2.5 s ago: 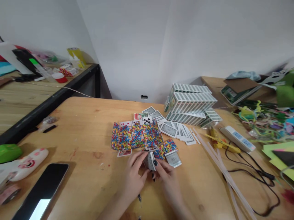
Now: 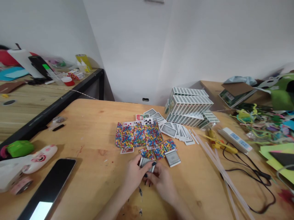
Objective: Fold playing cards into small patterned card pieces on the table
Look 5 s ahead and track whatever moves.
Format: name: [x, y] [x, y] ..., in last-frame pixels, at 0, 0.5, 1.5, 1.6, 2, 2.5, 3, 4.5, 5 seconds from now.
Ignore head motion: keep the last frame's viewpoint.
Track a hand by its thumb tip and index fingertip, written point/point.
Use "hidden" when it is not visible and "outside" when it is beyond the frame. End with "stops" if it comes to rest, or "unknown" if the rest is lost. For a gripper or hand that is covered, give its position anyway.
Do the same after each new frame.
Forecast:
pair of playing cards (jack and three): [169, 130] [169, 130] [169, 130] [169, 130] [167, 131] [172, 130] [182, 137] [148, 152] [149, 156]
left hand: [150, 163]/[147, 165] [143, 157]/[145, 166] [145, 160]/[143, 171] [145, 159]/[142, 171] [146, 160]/[143, 171] [144, 157]/[140, 169] [146, 161]/[143, 173] [138, 155]/[136, 163] [146, 161]/[146, 163]
right hand: [144, 173]/[146, 170] [150, 165]/[147, 167] [158, 158]/[158, 154] [165, 151]/[165, 146] [170, 135]/[170, 127] [172, 135]/[175, 128] [184, 141]/[181, 144] [160, 154]/[166, 159] [152, 160]/[152, 162]

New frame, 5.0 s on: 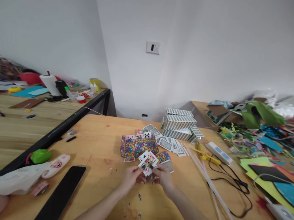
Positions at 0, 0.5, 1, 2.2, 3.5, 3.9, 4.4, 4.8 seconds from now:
pair of playing cards (jack and three): [148, 163] [147, 169] [150, 163] [150, 143] stops
left hand: [145, 167]/[146, 171] [143, 169]/[143, 175] [145, 162]/[145, 166] [146, 140]/[147, 141] stops
right hand: [151, 166]/[150, 169] [151, 170]/[153, 174] [153, 163]/[155, 167] [154, 144]/[154, 146] [155, 140]/[152, 138] [155, 140]/[152, 138] [156, 139]/[151, 137] [155, 141]/[152, 139]

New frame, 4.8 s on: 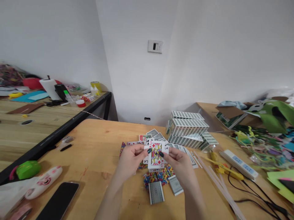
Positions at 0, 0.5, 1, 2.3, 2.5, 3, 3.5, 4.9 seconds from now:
left hand: [150, 152]/[151, 153] [151, 151]/[153, 147] [151, 151]/[153, 147] [157, 157]/[158, 148] [158, 156]/[158, 149] [155, 154]/[151, 156] [154, 152]/[157, 152] [149, 154]/[151, 152]
right hand: [163, 154]/[159, 151] [161, 153]/[159, 150] [161, 152]/[160, 150] [164, 153]/[164, 154] [164, 154]/[164, 154] [163, 155]/[165, 155] [167, 155]/[168, 154] [161, 158]/[162, 156]

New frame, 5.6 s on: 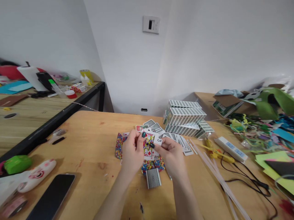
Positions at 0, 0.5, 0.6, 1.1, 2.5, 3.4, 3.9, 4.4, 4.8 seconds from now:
pair of playing cards (jack and three): [149, 145] [154, 142] [157, 141] [160, 138] [151, 150] [153, 148] [156, 152] [159, 153] [159, 153]
left hand: [142, 136]/[141, 143] [148, 138]/[145, 149] [152, 140]/[147, 150] [154, 143]/[149, 154] [148, 143]/[149, 147] [148, 141]/[150, 141] [151, 145]/[155, 143] [154, 148]/[158, 144] [154, 145]/[158, 143]
right hand: [153, 145]/[156, 146] [158, 142]/[161, 142] [161, 140]/[164, 141] [165, 139]/[167, 137] [154, 146]/[152, 149] [157, 143]/[153, 142] [161, 144]/[157, 143] [162, 143]/[160, 142] [163, 143]/[161, 143]

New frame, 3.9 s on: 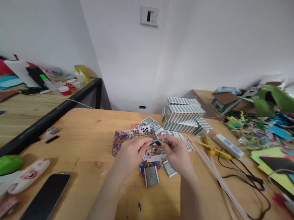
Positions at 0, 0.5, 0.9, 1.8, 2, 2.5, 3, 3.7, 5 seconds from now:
pair of playing cards (jack and three): [155, 150] [157, 152] [157, 152] [162, 155] [161, 153] [161, 152] [168, 150] [161, 148] [158, 144]
left hand: [149, 143]/[153, 142] [152, 146]/[156, 142] [152, 144]/[156, 142] [156, 146]/[160, 148] [158, 147]/[162, 149] [155, 150]/[160, 143] [156, 152]/[166, 145] [154, 149]/[162, 142] [151, 140]/[153, 137]
right hand: [160, 142]/[156, 142] [161, 141]/[159, 141] [161, 141]/[160, 141] [164, 143]/[162, 145] [166, 142]/[162, 145] [167, 141]/[160, 142] [174, 139]/[170, 139] [167, 139]/[161, 141] [166, 137]/[162, 136]

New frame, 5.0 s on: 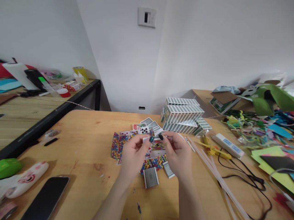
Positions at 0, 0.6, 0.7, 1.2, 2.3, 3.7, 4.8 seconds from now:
pair of playing cards (jack and three): [156, 145] [146, 149] [146, 149] [150, 142] [152, 140] [149, 146] [144, 142]
left hand: [149, 141]/[151, 138] [143, 140]/[144, 140] [141, 140]/[143, 140] [145, 139]/[145, 135] [144, 143]/[148, 141] [144, 144]/[146, 141] [140, 139]/[142, 134]
right hand: [164, 138]/[160, 137] [154, 148]/[145, 143] [155, 150]/[144, 143] [158, 138]/[154, 137] [159, 141]/[158, 141] [156, 150]/[156, 159] [154, 149]/[147, 143]

